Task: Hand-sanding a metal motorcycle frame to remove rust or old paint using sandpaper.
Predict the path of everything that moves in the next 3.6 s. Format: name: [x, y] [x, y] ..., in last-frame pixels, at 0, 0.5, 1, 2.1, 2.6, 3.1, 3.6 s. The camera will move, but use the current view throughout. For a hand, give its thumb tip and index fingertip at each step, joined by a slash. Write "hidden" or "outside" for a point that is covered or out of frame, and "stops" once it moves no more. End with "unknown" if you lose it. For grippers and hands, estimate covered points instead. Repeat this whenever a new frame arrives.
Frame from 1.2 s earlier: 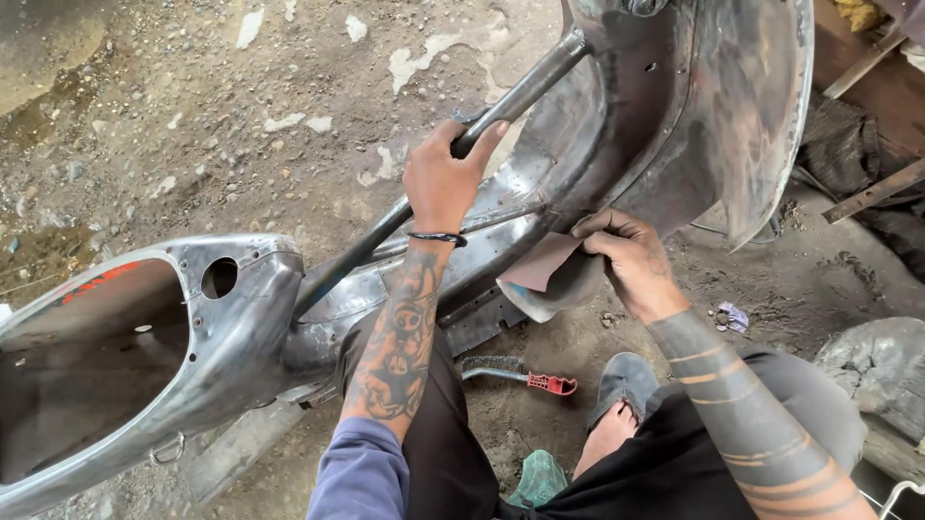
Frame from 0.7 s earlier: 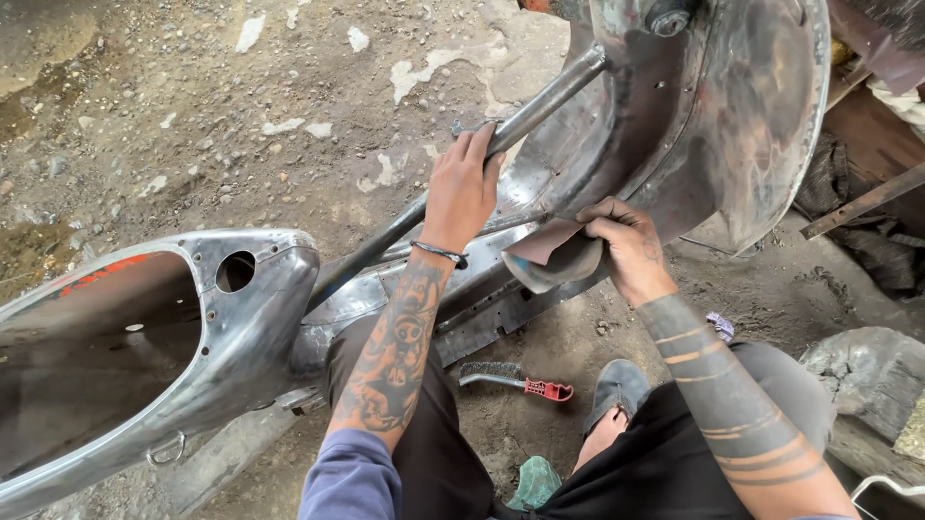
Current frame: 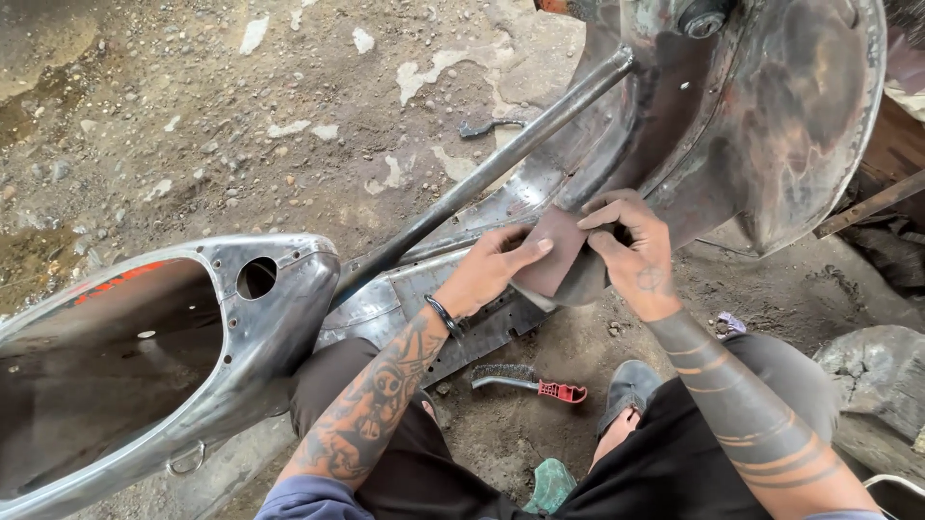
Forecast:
folded brown sandpaper: [558, 256] [554, 237] [544, 239] [547, 210] [585, 217] [606, 257] [643, 325]
left hand: [550, 238]/[555, 241] [545, 227]/[533, 207] [534, 215]/[519, 201] [558, 212]/[563, 212] [599, 218]/[582, 202] [606, 265]/[587, 252] [556, 201]/[545, 184]
right hand: [595, 230]/[581, 221] [563, 216]/[570, 201] [554, 248]/[564, 208] [536, 236]/[550, 192] [572, 237]/[580, 196] [615, 273]/[603, 263] [651, 340]/[631, 331]

